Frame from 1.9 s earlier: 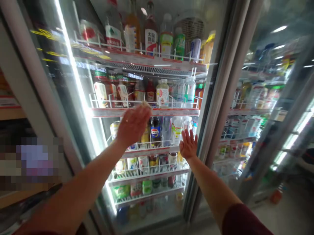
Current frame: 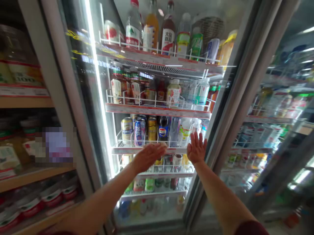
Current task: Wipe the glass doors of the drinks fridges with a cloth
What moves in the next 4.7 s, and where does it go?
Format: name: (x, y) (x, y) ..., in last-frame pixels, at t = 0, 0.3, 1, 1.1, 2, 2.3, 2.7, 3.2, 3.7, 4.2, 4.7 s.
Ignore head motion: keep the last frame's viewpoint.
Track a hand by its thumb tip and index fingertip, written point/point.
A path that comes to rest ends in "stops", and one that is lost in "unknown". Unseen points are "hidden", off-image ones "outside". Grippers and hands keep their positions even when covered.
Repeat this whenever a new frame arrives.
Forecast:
small beige wiping cloth: (161, 148) (122, 114) (160, 134) (142, 110) (161, 142) (134, 113) (118, 101) (170, 148) (171, 139) (159, 141) (151, 131)
left hand: (153, 153)/(165, 148) (140, 134)/(133, 121) (151, 142)/(163, 134) (144, 127)/(148, 115) (154, 148)/(164, 142) (145, 133)/(146, 120) (137, 126)/(134, 111) (165, 160)/(163, 146) (128, 142)/(126, 130) stops
right hand: (189, 144)/(191, 134) (189, 144)/(192, 134) (189, 144)/(192, 134) (189, 144)/(192, 134) (189, 144)/(192, 135) (189, 144)/(192, 135) (189, 143)/(192, 135) (168, 161)/(168, 150) (174, 149)/(170, 141) (166, 143)/(161, 133) (163, 134)/(154, 128)

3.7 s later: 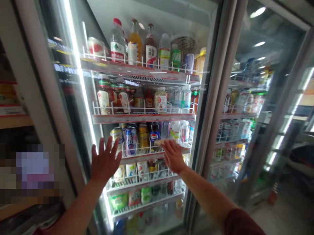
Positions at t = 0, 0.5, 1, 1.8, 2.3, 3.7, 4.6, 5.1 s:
small beige wiping cloth: (163, 143) (152, 146) (144, 138) (168, 109) (174, 121) (177, 121) (153, 160) (157, 128)
left hand: (121, 152)/(118, 141) (122, 151)/(117, 141) (122, 152)/(118, 141) (118, 152)/(113, 141) stops
right hand: (167, 153)/(162, 145) (159, 147)/(153, 139) (155, 139)/(146, 134) (171, 130)/(166, 119) (176, 138)/(171, 129) (181, 139)/(175, 130) (166, 160)/(155, 159) (169, 138)/(161, 131)

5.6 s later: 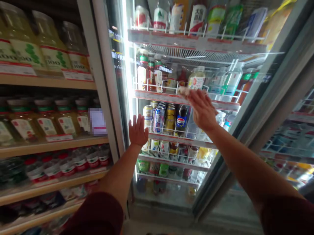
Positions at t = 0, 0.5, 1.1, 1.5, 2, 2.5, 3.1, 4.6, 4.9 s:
small beige wiping cloth: (185, 93) (197, 82) (175, 113) (179, 101) (164, 116) (165, 128) (175, 117) (192, 128) (177, 138)
right hand: (194, 111)/(185, 101) (199, 108)/(192, 96) (189, 123)/(180, 113) (185, 120)/(180, 108) (178, 126)/(165, 118) (181, 129)/(170, 123) (192, 125)/(181, 118) (208, 131)/(196, 128) (198, 136)/(187, 134)

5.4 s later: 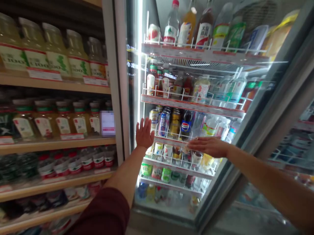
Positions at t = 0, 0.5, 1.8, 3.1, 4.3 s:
small beige wiping cloth: (187, 148) (190, 145) (184, 132) (213, 84) (206, 61)
right hand: (203, 142)/(192, 141) (202, 144)/(191, 142) (200, 138)/(191, 132) (204, 112)/(198, 98) (210, 86)/(201, 74)

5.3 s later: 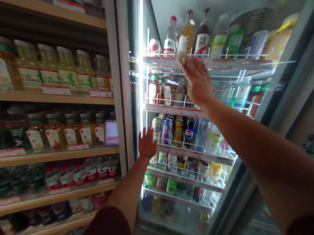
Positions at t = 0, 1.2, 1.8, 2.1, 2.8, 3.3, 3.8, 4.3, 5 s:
small beige wiping cloth: (183, 59) (188, 89) (236, 70) (207, 103) (176, 96) (167, 88) (175, 99) (171, 133) (184, 139)
left hand: (155, 140)/(152, 128) (155, 140)/(152, 129) (155, 140)/(152, 129) (155, 140)/(152, 129) (155, 140)/(152, 129) (155, 140)/(152, 129) (155, 139)/(152, 128) (179, 154)/(173, 141) (175, 147)/(184, 142)
right hand: (187, 84)/(176, 70) (205, 101)/(191, 94) (229, 98)/(224, 82) (224, 112)/(212, 107) (188, 112)/(177, 103) (181, 100)/(169, 91) (188, 112)/(177, 101) (180, 151)/(181, 136) (212, 157)/(214, 147)

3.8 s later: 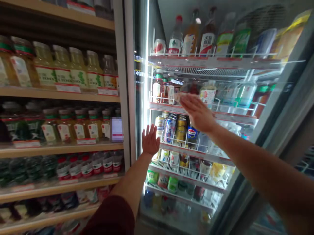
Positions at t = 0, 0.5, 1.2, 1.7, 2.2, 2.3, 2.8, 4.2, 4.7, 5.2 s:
small beige wiping cloth: (179, 97) (174, 131) (187, 137) (172, 127) (161, 121) (152, 108) (147, 109) (172, 114) (175, 111) (174, 115)
left hand: (158, 137)/(155, 126) (180, 152)/(175, 138) (177, 145)/(186, 140) (171, 139)/(174, 129) (163, 138)/(162, 125) (159, 129)/(156, 115) (152, 129)/(149, 116) (178, 133)/(177, 120) (182, 130)/(181, 118) (181, 136)/(181, 124)
right hand: (191, 111)/(180, 100) (182, 149)/(183, 134) (214, 156)/(216, 146) (215, 156)/(216, 146) (213, 158)/(220, 146) (211, 158)/(221, 147) (209, 158)/(218, 148) (215, 154)/(222, 144) stops

